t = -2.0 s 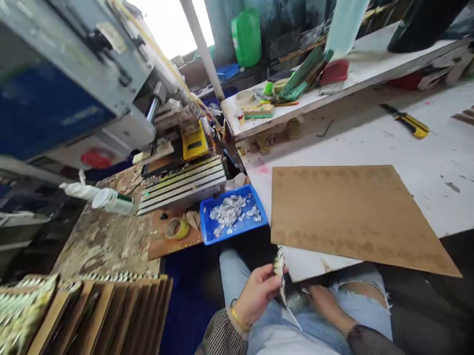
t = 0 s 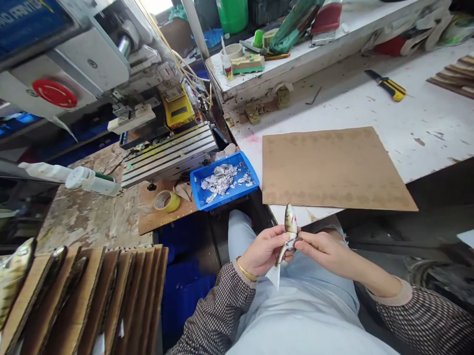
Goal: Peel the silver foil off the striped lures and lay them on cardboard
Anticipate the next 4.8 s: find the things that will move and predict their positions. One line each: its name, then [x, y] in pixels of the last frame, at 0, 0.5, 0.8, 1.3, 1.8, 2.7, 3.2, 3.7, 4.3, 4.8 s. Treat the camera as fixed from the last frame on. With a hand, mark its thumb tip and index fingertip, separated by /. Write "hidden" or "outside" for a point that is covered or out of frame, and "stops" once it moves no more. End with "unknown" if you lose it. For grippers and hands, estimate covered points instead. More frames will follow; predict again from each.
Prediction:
striped fish lure: [288, 237] [287, 231] [289, 230] [288, 225] [288, 227] [276, 214] [259, 212] [251, 216] [246, 204] [282, 142]
small blade with taped grip: [300, 233] [298, 235] [300, 235] [304, 233] [307, 235] [298, 213] [271, 187] [252, 169] [284, 168] [313, 168]
left hand: [293, 236]/[301, 235] [294, 228]/[297, 227] [297, 227]/[299, 225] [295, 229]/[293, 223] [295, 228]/[294, 222] [278, 213]/[277, 211] [257, 206]/[257, 209] [249, 211]/[251, 210] [245, 200]/[247, 200] [288, 139]/[285, 140]
right hand: [295, 243]/[296, 253] [292, 243]/[305, 249] [294, 241]/[307, 248] [293, 239]/[305, 245] [289, 242]/[307, 245] [285, 224]/[291, 216] [276, 225]/[269, 227] [250, 172]/[251, 175] [248, 170]/[243, 171] [303, 167]/[302, 168]

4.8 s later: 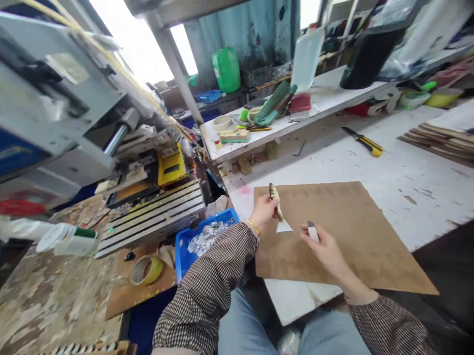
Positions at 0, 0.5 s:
striped fish lure: [277, 204] [359, 195]
small blade with taped grip: [313, 232] [418, 260]
left hand: [282, 201]/[280, 202] [369, 190]/[360, 183]
right hand: [302, 233]/[301, 228] [409, 258]/[404, 252]

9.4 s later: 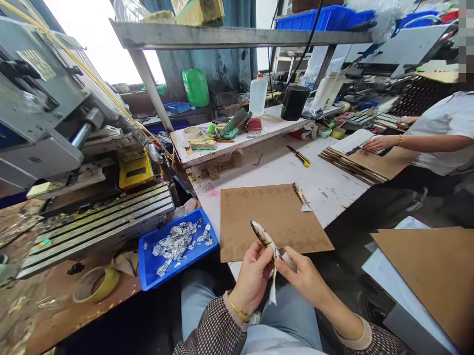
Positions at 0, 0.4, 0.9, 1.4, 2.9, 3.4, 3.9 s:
striped fish lure: [270, 247] [268, 247] [274, 243] [274, 236] [291, 190] [293, 195] [289, 194]
small blade with taped grip: [287, 258] [285, 255] [287, 251] [287, 248] [335, 238] [339, 242] [297, 247]
left hand: [273, 248]/[272, 241] [271, 249]/[270, 244] [274, 241]/[273, 237] [277, 234]/[275, 232] [297, 187]/[292, 187] [296, 193]/[291, 184] [245, 195]/[246, 197]
right hand: [273, 259]/[285, 269] [266, 258]/[280, 264] [269, 253]/[286, 259] [272, 249]/[289, 257] [323, 234]/[322, 238] [327, 239]/[324, 243] [286, 251]/[288, 252]

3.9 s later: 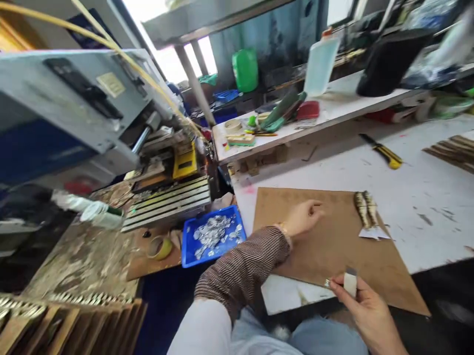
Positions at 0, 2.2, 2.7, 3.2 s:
small blade with taped grip: [350, 282] hidden [415, 140] [330, 199]
right hand: [331, 283]/[334, 282] [427, 10]/[428, 16] [418, 129]/[389, 146] [324, 193]/[311, 202]

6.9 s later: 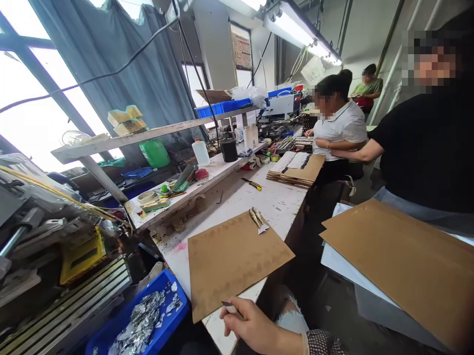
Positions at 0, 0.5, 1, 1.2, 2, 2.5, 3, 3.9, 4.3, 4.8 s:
striped fish lure: hidden [254, 296] [236, 285] [230, 281] [235, 291] [235, 294] [235, 294] [234, 296] [228, 295] [231, 299]
small blade with taped grip: [230, 307] [242, 292] [254, 277] [256, 269] [245, 284] [246, 288] [246, 289] [245, 291] [242, 310] [242, 293]
right hand: [223, 323]/[222, 324] [257, 292]/[256, 275] [249, 279]/[251, 269] [250, 275]/[253, 286] [240, 287]/[251, 305] [242, 291]/[260, 304] [241, 290]/[258, 304] [240, 301]/[247, 318] [240, 311]/[253, 326] [238, 298]/[254, 311]

